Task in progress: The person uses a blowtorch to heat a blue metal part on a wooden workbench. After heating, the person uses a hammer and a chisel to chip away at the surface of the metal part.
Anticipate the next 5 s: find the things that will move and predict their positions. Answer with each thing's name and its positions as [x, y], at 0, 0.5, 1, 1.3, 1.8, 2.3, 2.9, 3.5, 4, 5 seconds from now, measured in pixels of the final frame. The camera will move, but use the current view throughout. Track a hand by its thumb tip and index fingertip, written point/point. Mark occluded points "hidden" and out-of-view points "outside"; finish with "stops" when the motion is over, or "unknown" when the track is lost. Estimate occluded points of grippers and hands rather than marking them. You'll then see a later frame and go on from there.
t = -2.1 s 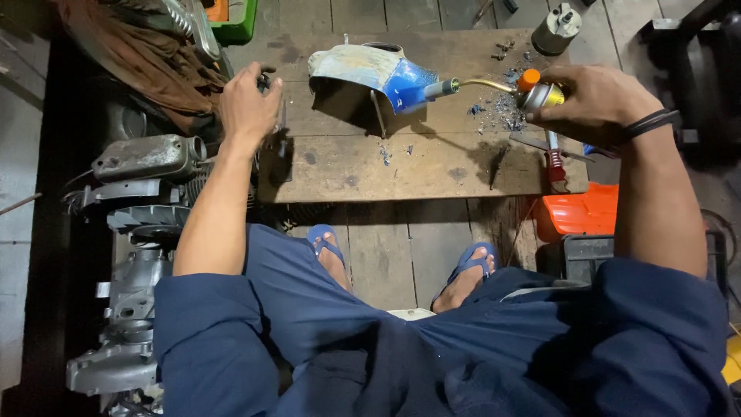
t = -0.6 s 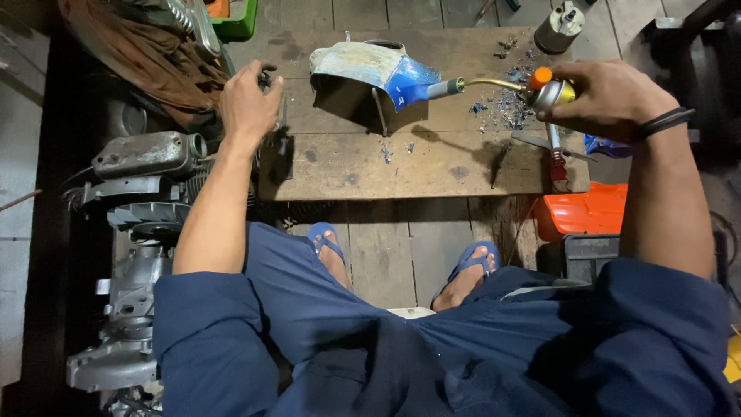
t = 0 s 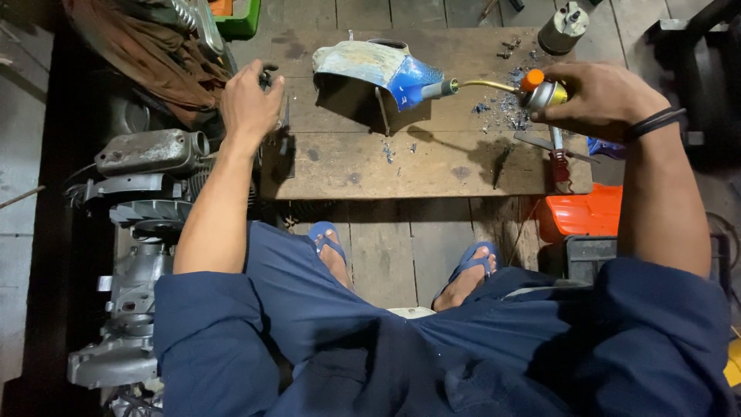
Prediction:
blowtorch with yellow gas canister: [549, 96] [543, 95] [541, 95] [539, 95] [536, 110] [524, 161] [520, 170] stops
right hand: [537, 117]/[543, 69] [530, 118]/[534, 69] [529, 118]/[531, 67] [526, 120]/[529, 68] [516, 146]/[517, 85] [505, 150]/[490, 136] [500, 161]/[487, 145] stops

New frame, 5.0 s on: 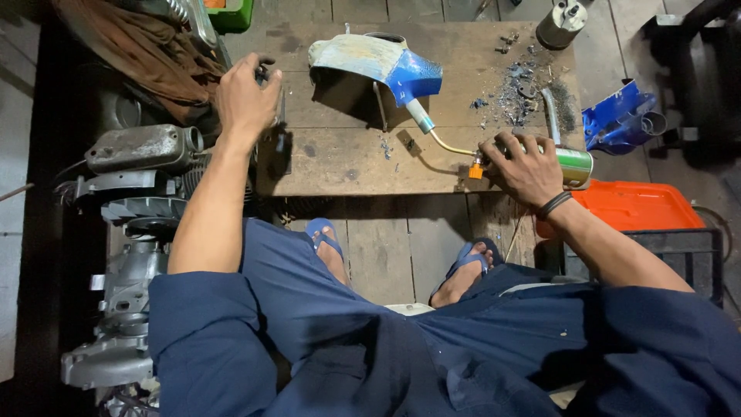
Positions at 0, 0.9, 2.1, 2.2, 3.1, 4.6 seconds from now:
blowtorch with yellow gas canister: [520, 163] [527, 162] [530, 161] [527, 161] [533, 150] [547, 143]
right hand: [500, 158]/[487, 140] [508, 155]/[495, 138] [515, 152]/[500, 135] [506, 154]/[496, 135] [509, 123]/[516, 120] [523, 114]/[521, 111]

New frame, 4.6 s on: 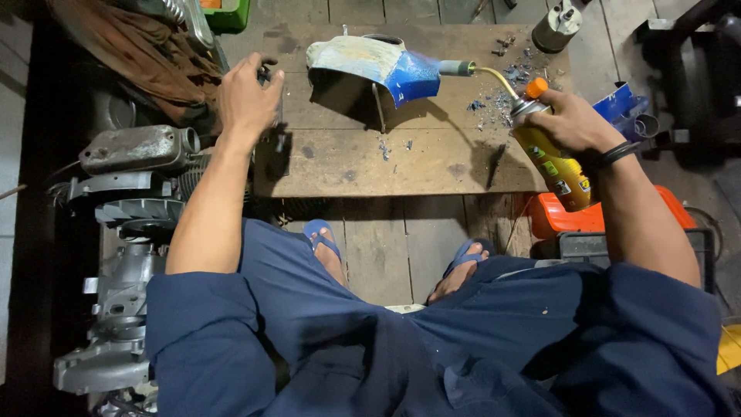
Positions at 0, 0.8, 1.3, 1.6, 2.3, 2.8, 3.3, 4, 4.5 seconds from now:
blowtorch with yellow gas canister: [544, 144] [546, 145] [537, 138] [530, 132] [524, 128] [522, 128] [523, 126] [532, 132] [543, 139]
left hand: [283, 73]/[271, 62] [283, 73]/[271, 60] [273, 74]/[266, 67] [269, 76]/[263, 67] [266, 77]/[261, 71] [266, 77]/[262, 69] [266, 77]/[260, 69] [271, 76]/[264, 66] [267, 71]/[263, 65]
right hand: [521, 114]/[518, 111] [525, 116]/[526, 105] [510, 113]/[515, 109] [505, 109]/[506, 98] [499, 105]/[499, 96] [496, 105]/[496, 95] [496, 104]/[497, 97] [510, 107]/[508, 96] [516, 110]/[523, 114]

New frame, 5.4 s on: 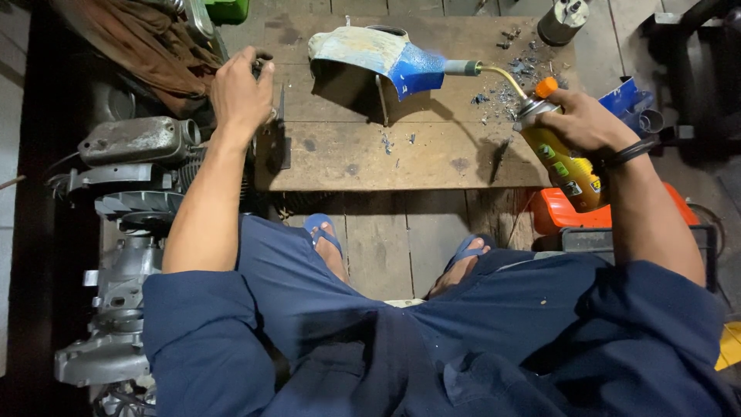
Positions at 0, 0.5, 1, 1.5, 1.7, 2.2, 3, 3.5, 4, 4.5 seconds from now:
blowtorch with yellow gas canister: [552, 142] [544, 139] [537, 136] [533, 135] [533, 135] [530, 137] stops
right hand: [531, 113]/[528, 110] [518, 116]/[517, 110] [513, 112]/[513, 101] [512, 112]/[507, 95] [515, 111]/[508, 92] [508, 112]/[501, 103] [505, 113]/[506, 110] [509, 114]/[501, 104] [503, 115]/[497, 104] [502, 115]/[496, 102]

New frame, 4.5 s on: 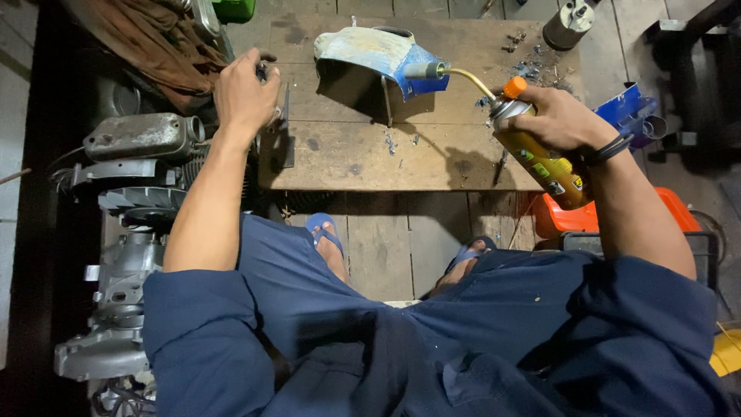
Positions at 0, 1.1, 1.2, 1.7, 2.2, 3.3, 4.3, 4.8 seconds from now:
blowtorch with yellow gas canister: [529, 141] [531, 130] [530, 130] [530, 128] [533, 124] [531, 140] [529, 145] [530, 149]
right hand: [507, 118]/[501, 104] [501, 106]/[503, 96] [501, 105]/[504, 98] [500, 103]/[499, 86] [504, 99]/[506, 85] [505, 117]/[506, 107] [502, 128]/[500, 109] [506, 130]/[501, 112]

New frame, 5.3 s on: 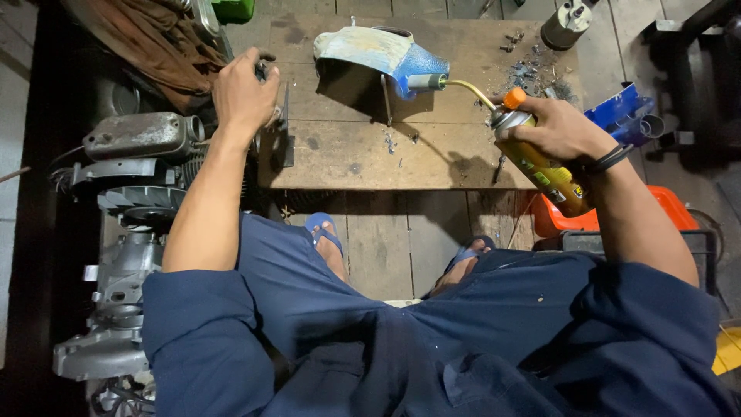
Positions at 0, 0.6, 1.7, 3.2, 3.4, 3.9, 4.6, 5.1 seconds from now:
right hand: [504, 130]/[498, 110] [508, 133]/[508, 115] [505, 135]/[503, 116] [507, 138]/[502, 119] [506, 139]/[500, 118] [506, 142]/[500, 120] [505, 141]/[505, 129] [509, 138]/[506, 118]

